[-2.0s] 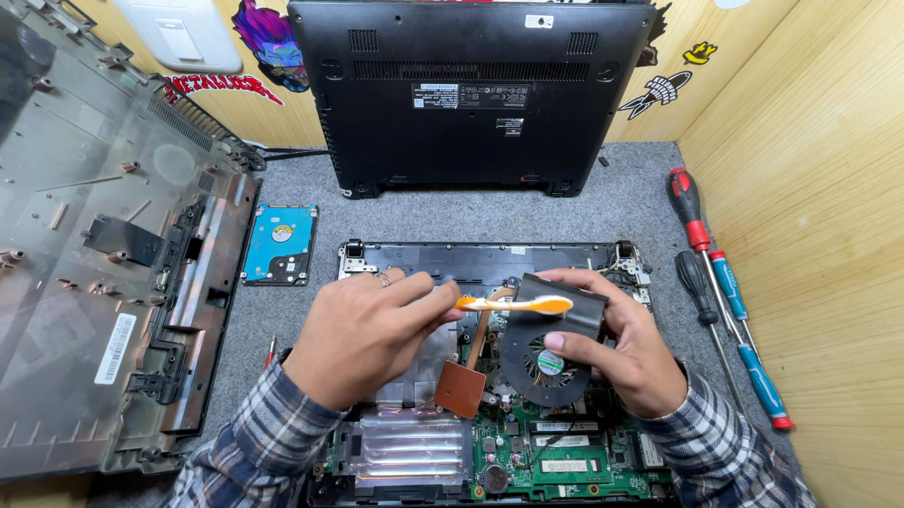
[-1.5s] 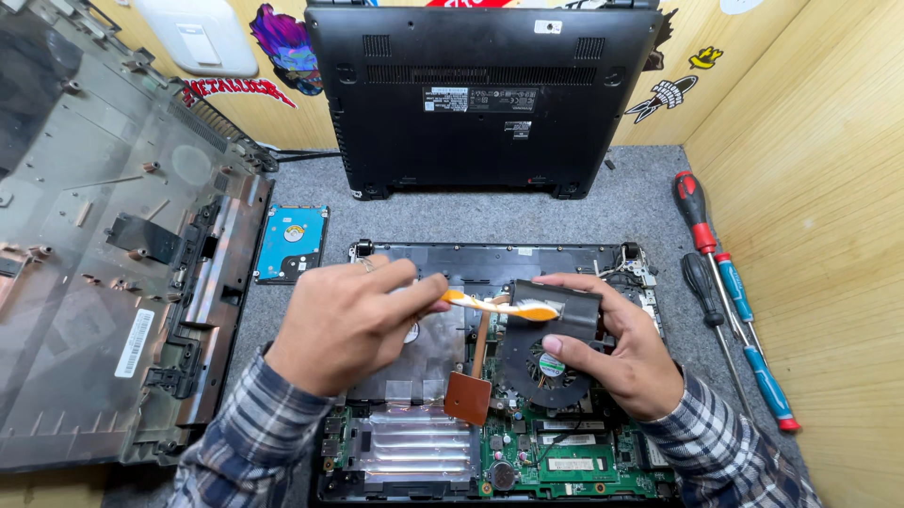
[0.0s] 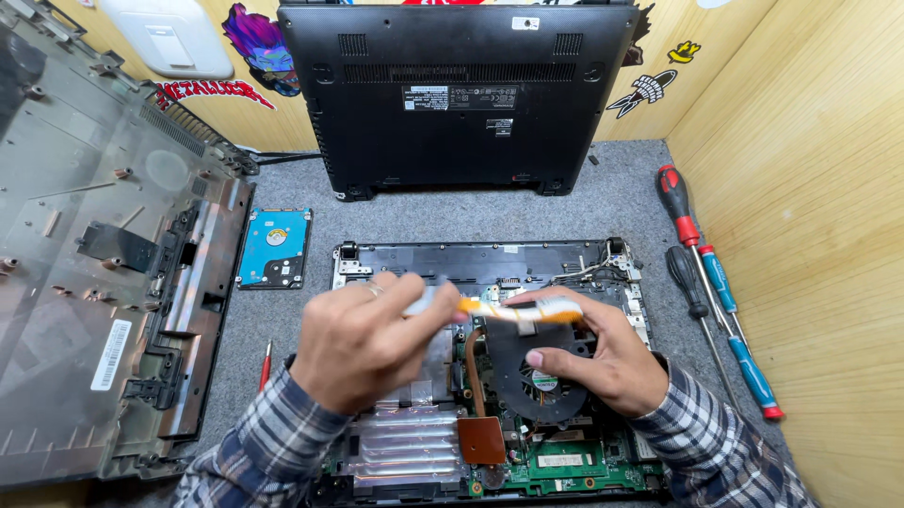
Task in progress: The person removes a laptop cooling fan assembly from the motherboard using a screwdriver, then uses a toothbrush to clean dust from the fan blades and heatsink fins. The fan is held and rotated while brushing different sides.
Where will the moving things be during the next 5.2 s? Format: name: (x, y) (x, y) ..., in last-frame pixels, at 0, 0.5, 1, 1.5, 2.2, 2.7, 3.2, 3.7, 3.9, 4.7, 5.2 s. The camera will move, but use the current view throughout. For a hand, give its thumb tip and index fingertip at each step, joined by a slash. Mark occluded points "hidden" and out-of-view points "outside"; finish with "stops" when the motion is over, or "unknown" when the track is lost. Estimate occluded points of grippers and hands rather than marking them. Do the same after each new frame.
orange and white toothbrush: (487, 308) (480, 294) (517, 331) (527, 340) (511, 330) (466, 275) (483, 360) (458, 486) (463, 473) (526, 484) (461, 437)
black cooling fan assembly with copper heat pipe: (538, 370) (536, 364) (535, 352) (544, 355) (540, 351) (558, 341) (588, 303) (587, 307) (586, 308) (590, 308) (581, 310)
square copper and green CPU chip: (480, 440) (481, 439) (481, 427) (489, 426) (488, 428) (437, 464) (437, 464) (437, 464) (450, 449) (513, 381) (496, 385)
left hand: (457, 311)/(449, 290) (449, 293)/(440, 281) (485, 333)/(482, 311) (493, 354)/(493, 331) (484, 342)/(475, 324) (434, 286)/(441, 276) (457, 400)/(445, 364) (437, 505)/(422, 450) (435, 493)/(414, 470) (468, 415)/(503, 379) (470, 377)/(475, 369)
right hand: (527, 355)/(512, 306) (526, 353)/(516, 298) (524, 351)/(525, 295) (534, 349)/(533, 296) (528, 346)/(523, 294) (553, 334)/(538, 286) (588, 291)/(584, 259) (587, 292)/(583, 251) (586, 293)/(580, 253) (593, 293)/(588, 248) (583, 297)/(577, 253)

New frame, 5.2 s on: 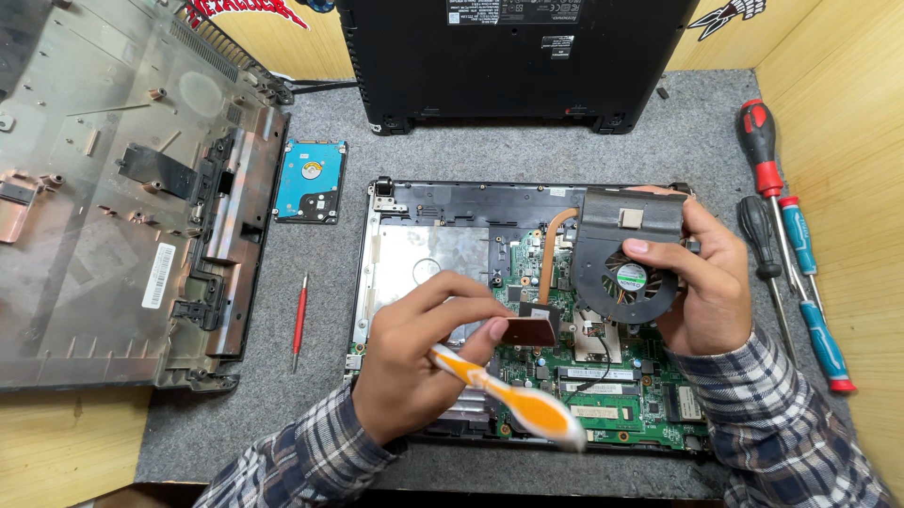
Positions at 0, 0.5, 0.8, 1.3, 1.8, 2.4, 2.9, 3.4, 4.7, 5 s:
orange and white toothbrush: (487, 381) (527, 298) (533, 305) (501, 276) (520, 285) (448, 234) (507, 248) (518, 210) (518, 214) (486, 189)
black cooling fan assembly with copper heat pipe: (629, 260) (615, 260) (611, 263) (622, 258) (621, 261) (627, 253) (671, 222) (653, 235) (671, 226) (673, 217)
square copper and green CPU chip: (528, 332) (532, 331) (530, 339) (519, 319) (507, 321) (484, 303) (522, 302) (537, 271) (534, 265) (514, 242)
left hand: (501, 322)/(507, 313) (506, 328)/(513, 308) (502, 324)/(510, 312) (479, 319)/(484, 300) (514, 335)/(509, 313) (478, 298)/(470, 285) (507, 304)/(506, 289) (524, 274)/(510, 265) (514, 265)/(509, 272) (498, 253)/(490, 237)
right hand: (633, 245)/(631, 197) (623, 250)/(616, 203) (613, 250)/(618, 229) (620, 243)/(627, 219) (619, 242)/(612, 216) (629, 236)/(623, 206) (679, 205)/(683, 181) (663, 221)/(678, 173) (682, 212)/(704, 166) (684, 204)/(699, 159)

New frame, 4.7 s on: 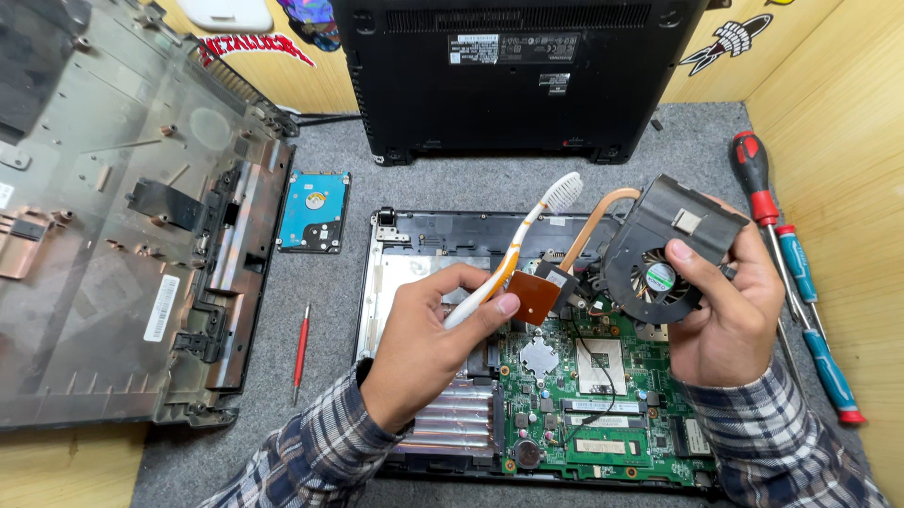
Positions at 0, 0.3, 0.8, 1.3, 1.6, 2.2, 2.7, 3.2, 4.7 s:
orange and white toothbrush: (516, 247) (484, 223) (499, 238) (483, 226) (463, 219) (443, 200) (443, 200) (458, 212) (447, 216)
black cooling fan assembly with copper heat pipe: (667, 258) (668, 250) (664, 250) (665, 250) (685, 250) (591, 313) (604, 285) (609, 284) (596, 294)
square copper and green CPU chip: (533, 298) (512, 276) (503, 300) (504, 282) (488, 270) (470, 249) (475, 240) (494, 244) (484, 259)
left hand: (513, 298)/(508, 304) (497, 286)/(488, 270) (506, 306)/(481, 310) (491, 286)/(487, 279) (474, 275)/(471, 266) (451, 267)/(451, 249) (460, 256)/(459, 254) (468, 274)/(462, 277) (472, 273)/(464, 266)
right hand: (677, 244)/(696, 199) (679, 237)/(691, 192) (677, 240)/(706, 203) (677, 243)/(707, 204) (704, 244)/(754, 192) (653, 405)/(637, 391) (643, 347)/(597, 315) (637, 347)/(600, 317) (625, 350)/(587, 327)

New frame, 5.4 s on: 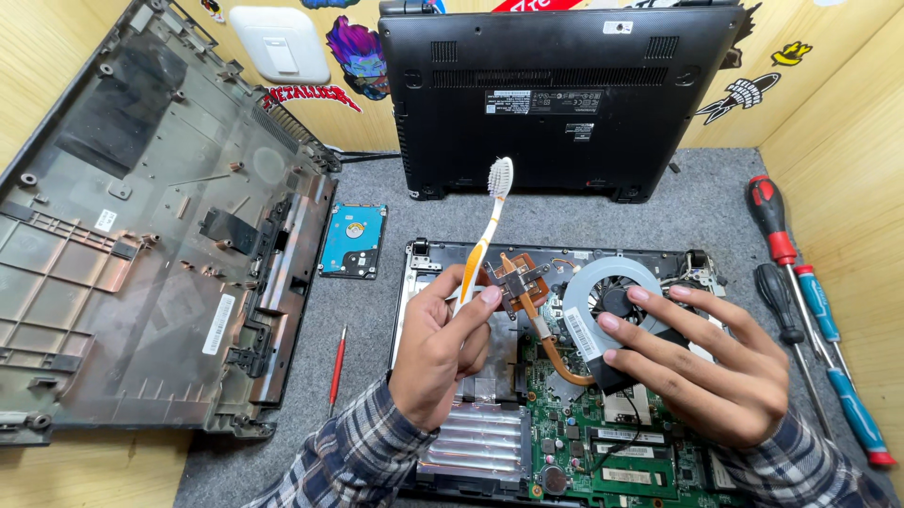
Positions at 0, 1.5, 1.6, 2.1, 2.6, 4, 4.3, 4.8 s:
orange and white toothbrush: (483, 243) (469, 241) (454, 236) (466, 243) (457, 241) (495, 246) (510, 258) (516, 267)
black cooling fan assembly with copper heat pipe: (616, 316) (621, 364) (596, 368) (597, 341) (587, 343) (678, 278) (669, 274) (677, 274)
square copper and green CPU chip: (520, 282) (507, 289) (491, 286) (491, 285) (488, 284) (516, 284) (529, 292) (539, 300)
left hand: (495, 293)/(490, 298) (500, 305)/(497, 302) (505, 309)/(479, 307) (498, 283)/(471, 308) (495, 282)/(476, 298) (498, 291)/(505, 288) (510, 298)/(513, 304) (526, 314)/(519, 316)
right hand: (647, 364)/(606, 347) (631, 379)/(626, 359) (605, 385)/(630, 355) (618, 357)/(604, 318) (606, 356)/(592, 314) (701, 283)/(727, 238) (692, 280)/(709, 243) (701, 282)/(733, 220)

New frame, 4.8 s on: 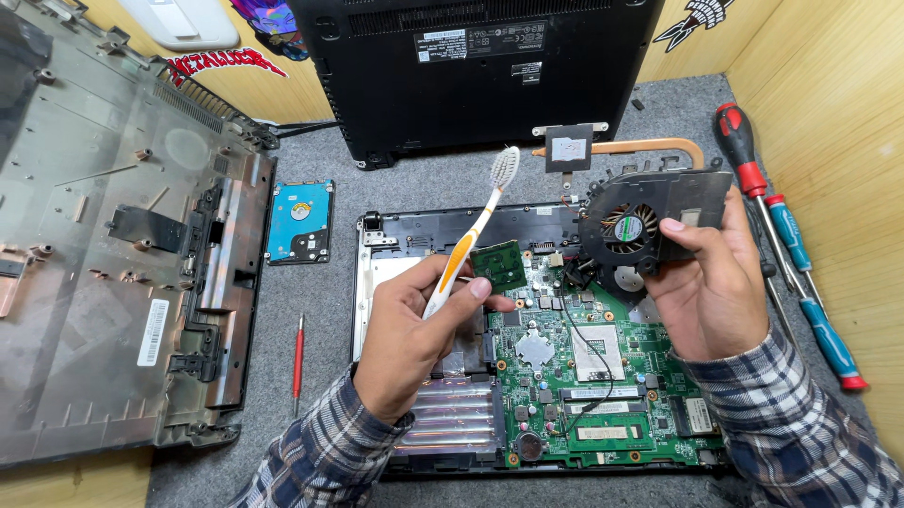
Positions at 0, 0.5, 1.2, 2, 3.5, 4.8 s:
orange and white toothbrush: (470, 234) (495, 247) (499, 252) (587, 365) (590, 345) (596, 372)
black cooling fan assembly with copper heat pipe: (646, 222) (646, 225) (647, 230) (649, 241) (654, 231) (651, 231)
square copper and green CPU chip: (499, 267) (493, 289) (521, 291) (559, 346) (607, 360) (604, 342)
left hand: (485, 284)/(479, 286) (499, 301)/(503, 289) (507, 305)/(503, 298) (532, 366)/(561, 358) (521, 375)/(586, 337) (520, 391)/(602, 344)
right hand: (670, 228)/(701, 156) (669, 230)/(694, 177) (638, 242)/(676, 189) (627, 253)/(701, 203) (635, 242)/(704, 193) (630, 245)/(699, 196)

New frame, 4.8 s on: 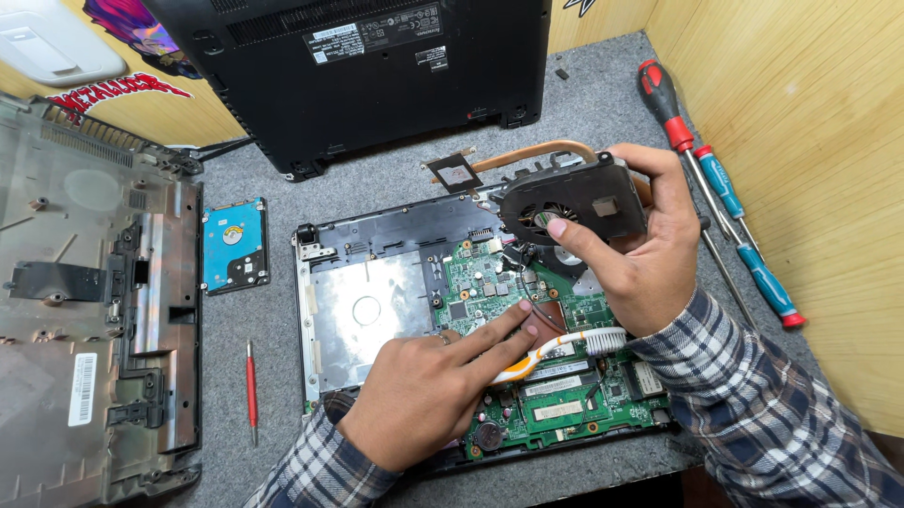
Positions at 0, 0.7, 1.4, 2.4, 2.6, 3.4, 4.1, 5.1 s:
orange and white toothbrush: (540, 354) (543, 356) (544, 352) (540, 352) (538, 348) (549, 367) (563, 383) (329, 246)
black cooling fan assembly with copper heat pipe: (568, 206) (571, 207) (574, 207) (575, 206) (576, 205) (580, 203) (575, 203) (596, 194)
square copper and green CPU chip: (544, 323) (547, 325) (547, 325) (544, 326) (544, 323) (536, 323) (548, 326) (343, 284)
left hand: (471, 385)/(540, 326) (483, 377)/(540, 330) (481, 370)/(537, 331) (476, 373)/(539, 331) (470, 372)/(536, 328) (485, 373)/(521, 344) (485, 393)/(544, 352) (307, 294)/(335, 292)
right hand: (550, 223)/(608, 165) (552, 221)/(612, 164) (554, 222)/(620, 160) (557, 220)/(621, 158) (560, 218)/(626, 159) (565, 216)/(630, 155) (559, 217)/(622, 158) (579, 205)/(651, 147)

